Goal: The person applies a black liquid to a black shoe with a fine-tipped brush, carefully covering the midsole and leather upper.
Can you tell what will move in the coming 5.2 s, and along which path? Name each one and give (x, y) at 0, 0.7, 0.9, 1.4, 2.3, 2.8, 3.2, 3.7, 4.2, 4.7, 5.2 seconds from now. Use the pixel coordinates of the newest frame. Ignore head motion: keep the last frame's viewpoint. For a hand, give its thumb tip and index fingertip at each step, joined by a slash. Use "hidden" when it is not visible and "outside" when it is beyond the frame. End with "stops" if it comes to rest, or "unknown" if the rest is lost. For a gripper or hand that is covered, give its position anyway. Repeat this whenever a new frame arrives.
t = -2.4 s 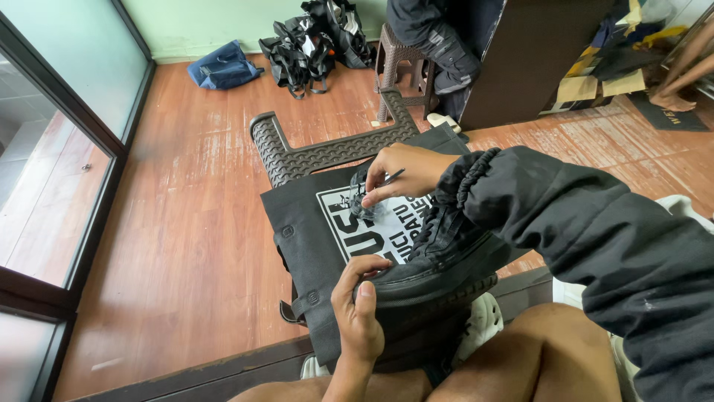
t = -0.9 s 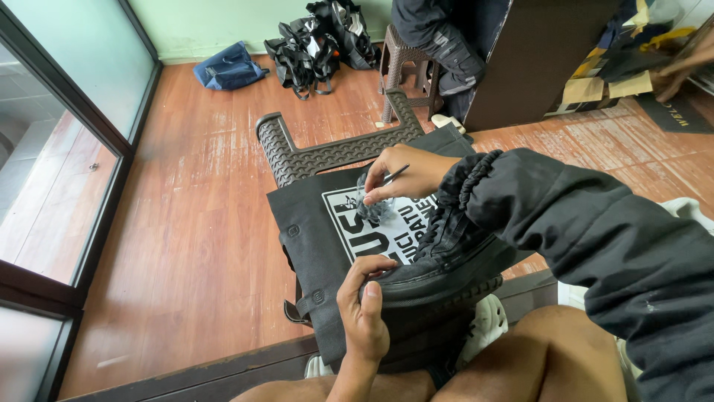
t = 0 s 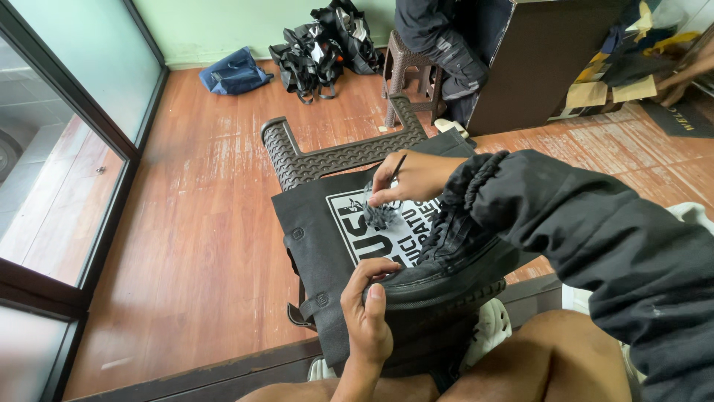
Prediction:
black leather sneaker: (448, 261) (458, 244) (467, 243) stops
thin black paintbrush: (393, 179) (560, 295) (563, 298) (573, 299) (605, 266) (604, 276) (590, 253) (592, 238) (615, 237) (609, 233) (610, 224)
right hand: (369, 204)/(376, 202) (509, 307)/(484, 301) (507, 307)/(486, 305) (508, 296)/(492, 294) (533, 264)/(516, 264) (533, 275)/(515, 280) (525, 253)/(514, 259) (534, 242)/(526, 248) (548, 236)/(536, 241) (548, 233)/(538, 238) (557, 227)/(546, 233)

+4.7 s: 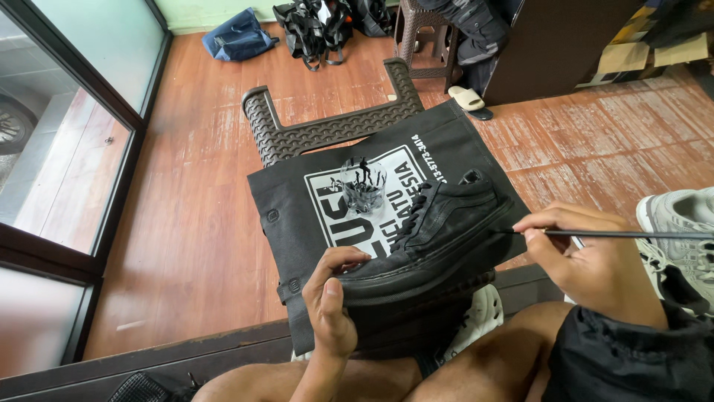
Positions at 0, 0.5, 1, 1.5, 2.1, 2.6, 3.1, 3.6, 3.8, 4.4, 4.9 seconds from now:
thin black paintbrush: (602, 233) (606, 221) (604, 227) (581, 252) (593, 247) (574, 275) (565, 271) (563, 287) (589, 223) (522, 317) (546, 317)
right hand: (531, 229)/(520, 234) (544, 222)/(531, 227) (535, 225)/(525, 230) (514, 241)/(503, 247) (518, 246)/(502, 250) (502, 278)/(482, 277) (490, 270)/(471, 269) (481, 278)/(466, 279) (522, 226)/(508, 221) (466, 305)/(450, 291) (460, 313)/(448, 305)

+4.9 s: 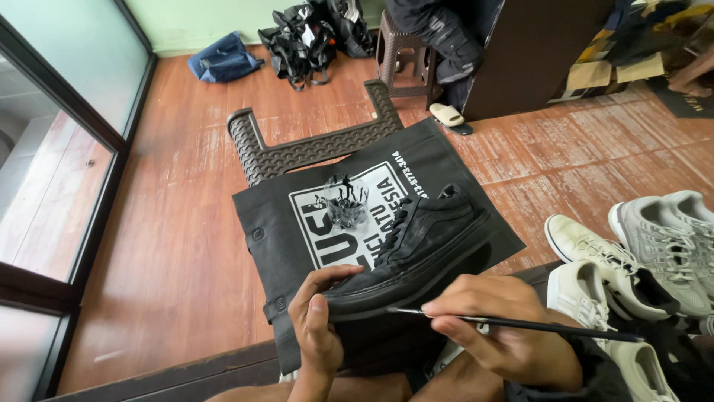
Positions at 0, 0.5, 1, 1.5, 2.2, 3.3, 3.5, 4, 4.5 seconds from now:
black leather sneaker: (413, 252) (409, 252) (411, 253) (410, 253) (414, 250) (418, 255) (420, 254) (428, 258) (402, 313)
thin black paintbrush: (515, 323) (528, 266) (550, 260) (535, 280) (570, 229) (574, 223) (568, 215) (542, 210) (577, 301)
left hand: (319, 295)/(352, 274) (316, 294)/(350, 273) (316, 295)/(350, 274) (320, 296)/(351, 275) (318, 293)/(350, 272) (318, 294)/(351, 273) (319, 294)/(351, 273) (326, 302)/(348, 274) (225, 355)/(243, 297)
right hand: (436, 323)/(426, 316) (459, 267)/(453, 277) (484, 249)/(479, 262) (469, 271)/(462, 277) (507, 221)/(502, 235) (512, 226)/(500, 233) (511, 216)/(499, 221) (522, 187)/(494, 190) (541, 292)/(564, 245)

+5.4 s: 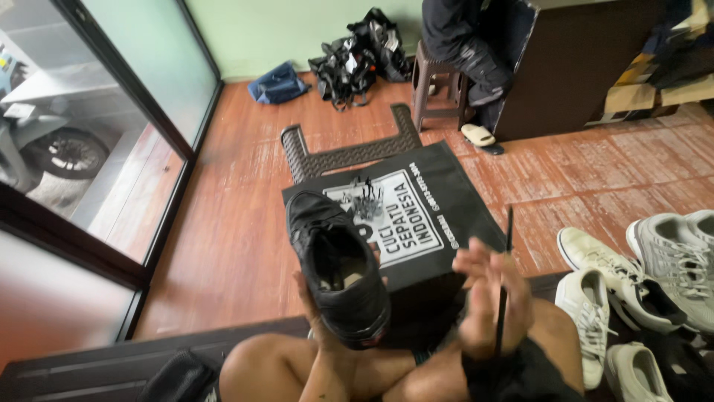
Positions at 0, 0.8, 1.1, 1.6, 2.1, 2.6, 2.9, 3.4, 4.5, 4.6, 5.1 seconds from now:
black leather sneaker: (337, 270) hidden hidden (327, 233) (332, 236) (334, 242) (334, 238) (332, 239) stops
thin black paintbrush: (504, 281) (372, 178) (387, 173) (397, 160) (444, 233) (419, 279) (418, 293) (401, 305) (438, 276) (449, 268) (391, 164)
right hand: (482, 285)/(500, 258) (364, 184)/(370, 189) (372, 172)/(380, 176) (384, 158)/(385, 161) (423, 228)/(416, 230) (398, 271)/(398, 275) (396, 285)/(396, 282) (381, 294)/(374, 290) (403, 269)/(399, 273) (404, 252)/(401, 257) (372, 176)/(378, 175)

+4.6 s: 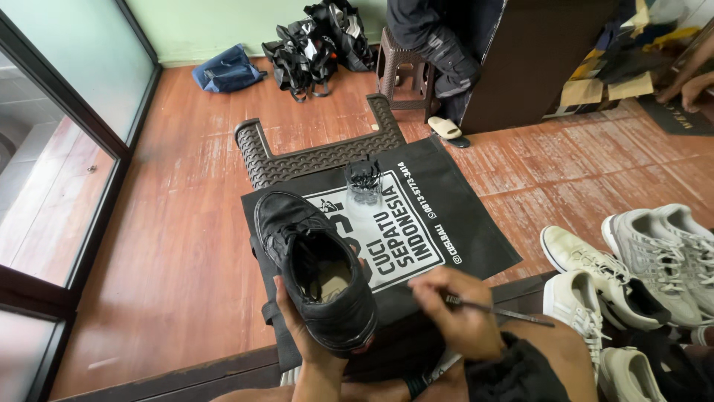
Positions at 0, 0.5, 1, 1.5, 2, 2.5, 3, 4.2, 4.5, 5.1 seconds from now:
thin black paintbrush: (480, 307) (386, 165) (379, 170) (375, 180) (390, 166) (513, 261) (473, 332) (478, 317) (461, 311) (450, 300)
right hand: (418, 287)/(411, 292) (362, 180)/(369, 179) (354, 193)/(368, 194) (350, 198)/(370, 201) (356, 169)/(365, 168) (467, 258)/(461, 259) (414, 344)/(408, 340) (406, 320)/(399, 312) (397, 314)/(390, 310) (394, 296)/(390, 296)

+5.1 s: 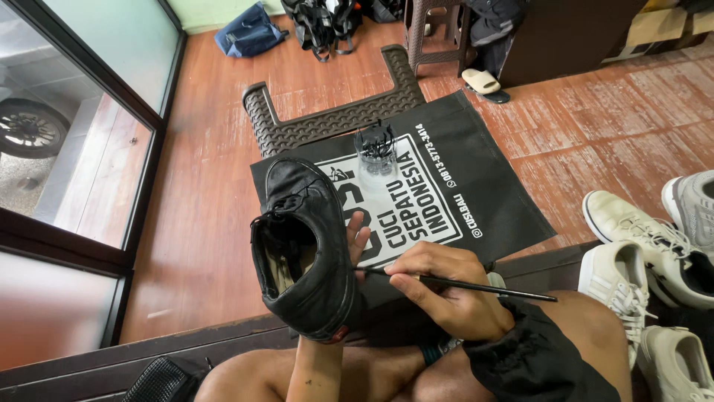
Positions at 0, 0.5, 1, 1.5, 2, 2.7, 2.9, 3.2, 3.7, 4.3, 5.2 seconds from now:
thin black paintbrush: (457, 284) (493, 245) (389, 130) (380, 138) (376, 132) (480, 255) (474, 312) (455, 322) (469, 320) (447, 288) (431, 272)
right hand: (395, 278)/(392, 277) (419, 232)/(415, 231) (355, 156)/(385, 166) (352, 167)/(385, 168) (351, 165)/(383, 170) (445, 258)/(438, 255) (421, 326)/(409, 324) (381, 336)/(373, 330) (385, 326)/(375, 315) (384, 293)/(379, 291) (376, 285)/(371, 289)

